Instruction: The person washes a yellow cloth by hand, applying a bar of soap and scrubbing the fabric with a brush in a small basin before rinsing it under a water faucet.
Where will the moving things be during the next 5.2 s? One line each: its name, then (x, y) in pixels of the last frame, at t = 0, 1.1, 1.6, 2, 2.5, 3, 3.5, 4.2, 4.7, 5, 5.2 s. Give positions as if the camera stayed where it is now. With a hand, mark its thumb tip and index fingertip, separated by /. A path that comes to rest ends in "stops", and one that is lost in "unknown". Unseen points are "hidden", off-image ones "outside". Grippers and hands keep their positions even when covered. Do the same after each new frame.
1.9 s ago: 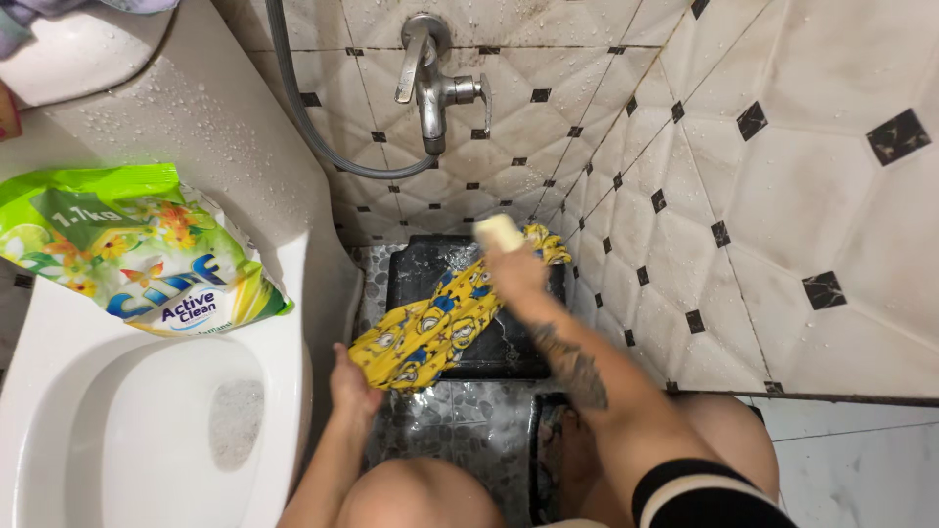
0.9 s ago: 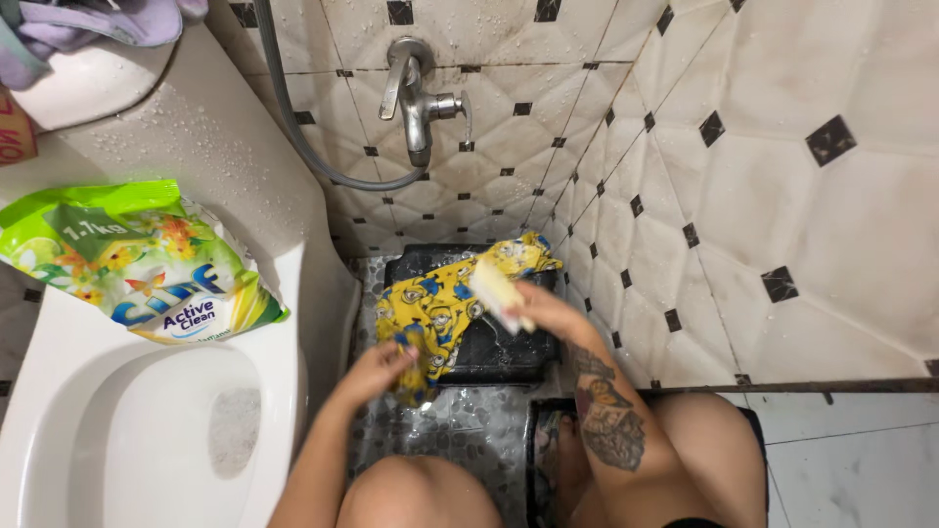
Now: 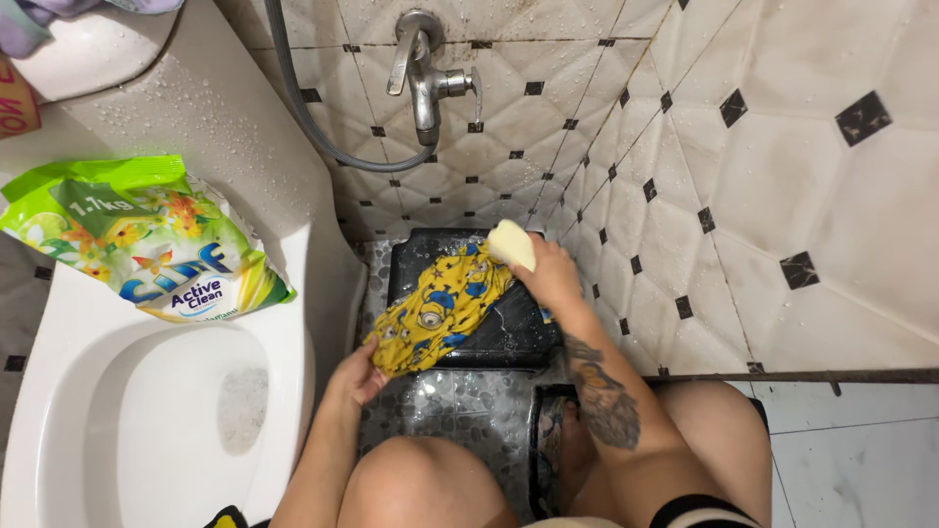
yellow cartoon-print cloth: (445, 304) (438, 320) (453, 291) (400, 268) (389, 275) (443, 311) (428, 311) (441, 301) (449, 269) (416, 299) (415, 295)
cream scrub brush: (512, 246) (464, 274) (507, 251) (537, 205) (542, 230) (509, 261) (480, 259) (512, 261) (484, 331) (459, 332) (456, 351)
left hand: (373, 333)/(390, 332) (354, 348)/(375, 337) (384, 318)/(415, 319) (249, 294)/(301, 257) (277, 304)/(318, 282) (398, 351)/(409, 355) (351, 346)/(376, 334) (345, 342)/(367, 332) (354, 274)/(392, 262) (255, 266)/(375, 251) (214, 308)/(372, 262)
right hand: (516, 278)/(526, 244) (467, 295)/(492, 276) (518, 271)/(523, 243) (524, 247)/(529, 210) (524, 260)/(540, 235) (484, 295)/(484, 267) (473, 283)/(483, 267) (499, 283)/(513, 265) (509, 346)/(489, 314) (466, 353)/(455, 315) (466, 365)/(459, 336)

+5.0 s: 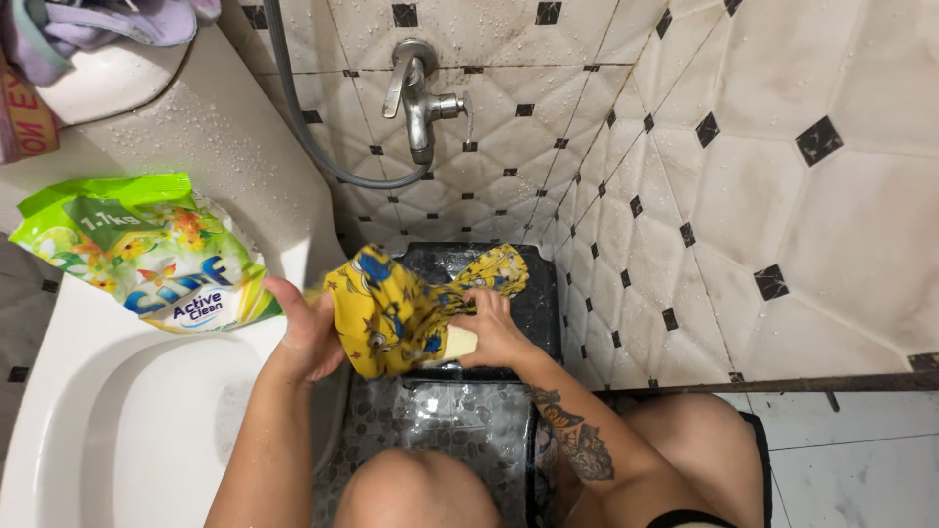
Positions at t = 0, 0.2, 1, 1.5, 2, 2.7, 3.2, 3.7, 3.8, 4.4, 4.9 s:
yellow cartoon-print cloth: (399, 308) (394, 304) (425, 322) (437, 330) (463, 304) (494, 293) stops
cream scrub brush: (456, 343) (454, 362) (499, 266) (471, 269) (389, 336) (499, 302) stops
chrome faucet lever: (396, 85) (396, 85) (396, 85) (396, 85) (396, 85) (396, 85) (404, 71) (419, 73) stops
left hand: (253, 280)/(371, 264) (213, 320)/(367, 275) (353, 356)/(364, 348) (356, 360)/(385, 350) (348, 363)/(373, 354) (449, 253)/(453, 250) (445, 234)/(454, 230) (446, 255)/(451, 252) (437, 256)/(449, 256) (439, 276)/(448, 276) (439, 283)/(443, 278)
right hand: (464, 364)/(453, 327) (464, 376)/(457, 347) (486, 295)/(486, 264) (454, 302)/(485, 288) (438, 328)/(467, 313) (489, 229)/(486, 217) (391, 88)/(410, 43) (481, 157)/(475, 157) (458, 223)/(445, 233) (412, 306)/(409, 306) (448, 296)/(441, 292)

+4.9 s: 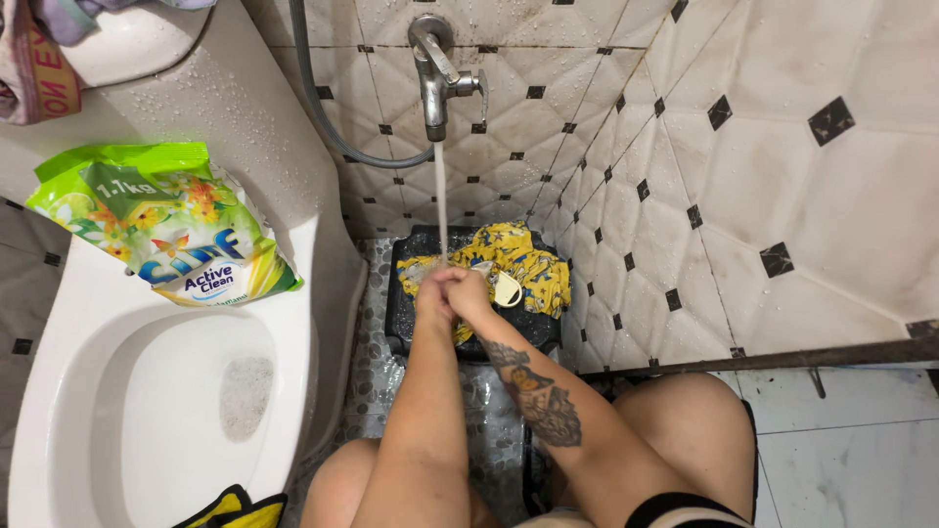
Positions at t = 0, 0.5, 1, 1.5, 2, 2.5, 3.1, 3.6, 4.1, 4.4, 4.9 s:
yellow cartoon-print cloth: (505, 267) (505, 267) (505, 267) (505, 267) (505, 267) (505, 267) (505, 267) (505, 267) (505, 267) (469, 303) (495, 267)
cream scrub brush: (505, 289) (505, 281) (445, 264) (452, 245) (440, 253) (448, 266) (455, 263) (372, 275) (278, 318) stops
left hand: (439, 267)/(443, 262) (450, 268)/(458, 267) (426, 236)/(439, 252) (427, 247)/(450, 252) (410, 234)/(406, 228) (425, 232)/(435, 235) (451, 244)/(434, 239) (353, 259)/(339, 256) (284, 331)/(202, 321) (411, 289)/(410, 282) (429, 255)/(429, 261)
right hand: (449, 279)/(441, 275) (499, 300)/(522, 279) (437, 290)/(445, 263) (445, 252)/(458, 220) (466, 243)/(447, 248) (443, 277)/(439, 269) (477, 252)/(462, 251) (406, 253)/(392, 259) (387, 276)/(384, 269) (447, 245)/(443, 245) (453, 261)/(446, 264)

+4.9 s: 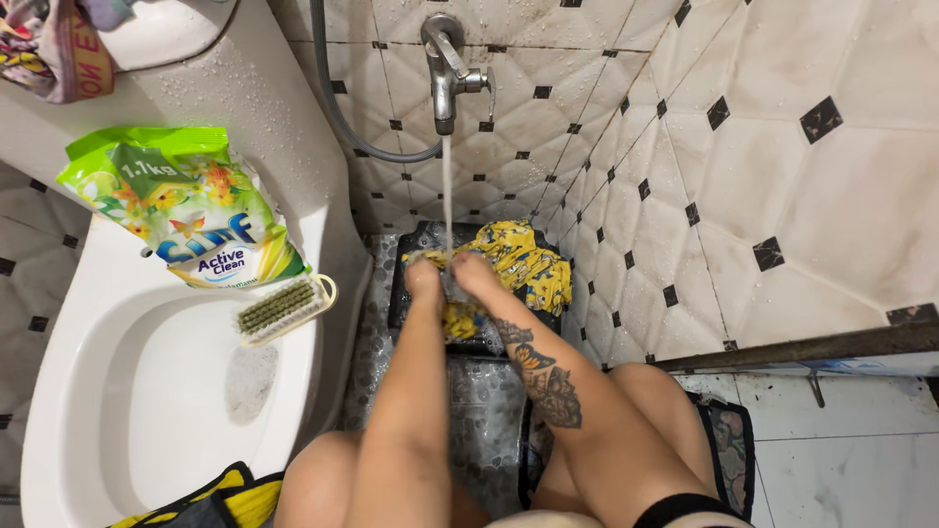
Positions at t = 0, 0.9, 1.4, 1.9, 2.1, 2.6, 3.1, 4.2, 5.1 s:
yellow cartoon-print cloth: (496, 268) (497, 273) (486, 277) (475, 276) (480, 265) (467, 274) (461, 271) (461, 285) (465, 281)
left hand: (432, 255)/(431, 262) (443, 236)/(443, 234) (434, 250)/(434, 241) (437, 245)/(425, 235) (432, 224)/(416, 202) (439, 266)/(435, 252) (414, 228)/(392, 210) (439, 278)/(425, 250) (450, 266)/(433, 252)
right hand: (454, 262)/(448, 264) (442, 233)/(440, 225) (440, 269)/(439, 256) (440, 227)/(440, 220) (456, 243)/(460, 235) (445, 206)/(446, 205) (445, 243)/(446, 246) (482, 231)/(485, 230) (496, 121)/(500, 115)

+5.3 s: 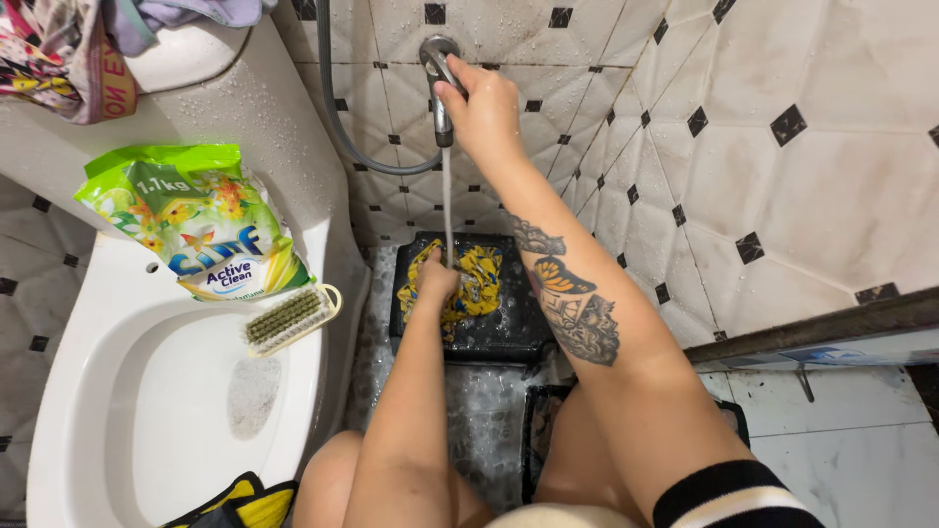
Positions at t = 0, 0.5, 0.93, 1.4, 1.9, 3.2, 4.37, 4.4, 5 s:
yellow cartoon-print cloth: (468, 282) (468, 287) (450, 290) (470, 286) (461, 262) (452, 299) (456, 291) (459, 294) (462, 306)
chrome faucet lever: (445, 69) (470, 63) stops
left hand: (453, 274)/(438, 250) (450, 273)/(435, 247) (403, 258)/(401, 236) (444, 266)/(433, 239) (425, 235)/(406, 201) (409, 287)/(402, 264) (422, 274)/(416, 231) (425, 277)/(419, 236) (438, 283)/(438, 267)
right hand: (445, 80)/(456, 53) (505, 137)/(515, 139) (469, 249)/(466, 241) (501, 237)/(502, 233) (511, 233)/(502, 189) (472, 260)/(466, 265) (472, 259)/(464, 239) (473, 256)/(466, 238) (465, 277)/(464, 258)

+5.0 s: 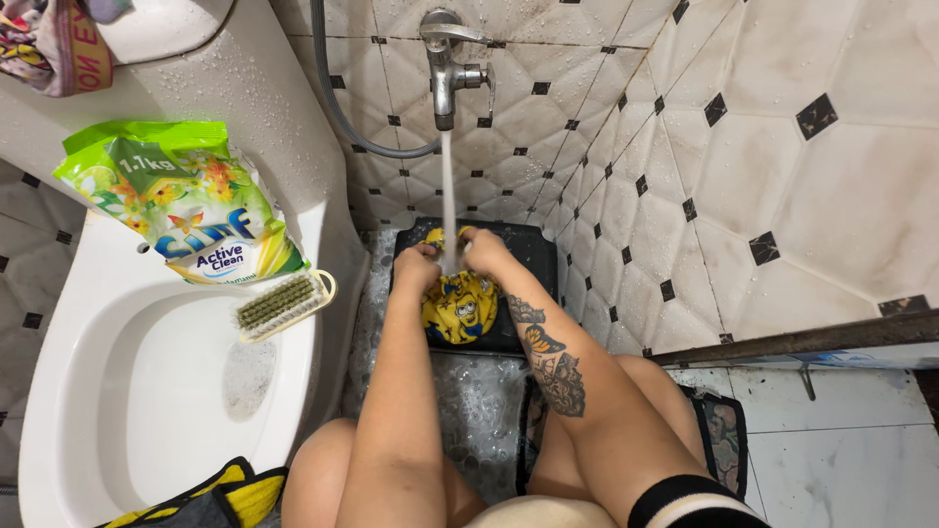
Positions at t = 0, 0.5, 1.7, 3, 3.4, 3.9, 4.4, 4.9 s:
yellow cartoon-print cloth: (458, 295) (460, 299) (455, 288) (436, 231) (450, 250) (426, 252) (441, 324) (435, 256)
left hand: (433, 271)/(434, 254) (444, 269)/(436, 252) (453, 219)/(406, 176) (403, 235)/(420, 217) (430, 215)/(425, 207) (428, 223)/(442, 224) (460, 261)/(461, 277) (442, 233)/(413, 215)
right hand: (461, 265)/(461, 246) (446, 300)/(440, 259) (452, 237)/(452, 236) (467, 209)/(443, 206) (484, 223)/(454, 226) (420, 246)/(433, 250) (436, 318)/(447, 315) (462, 122)/(465, 105)

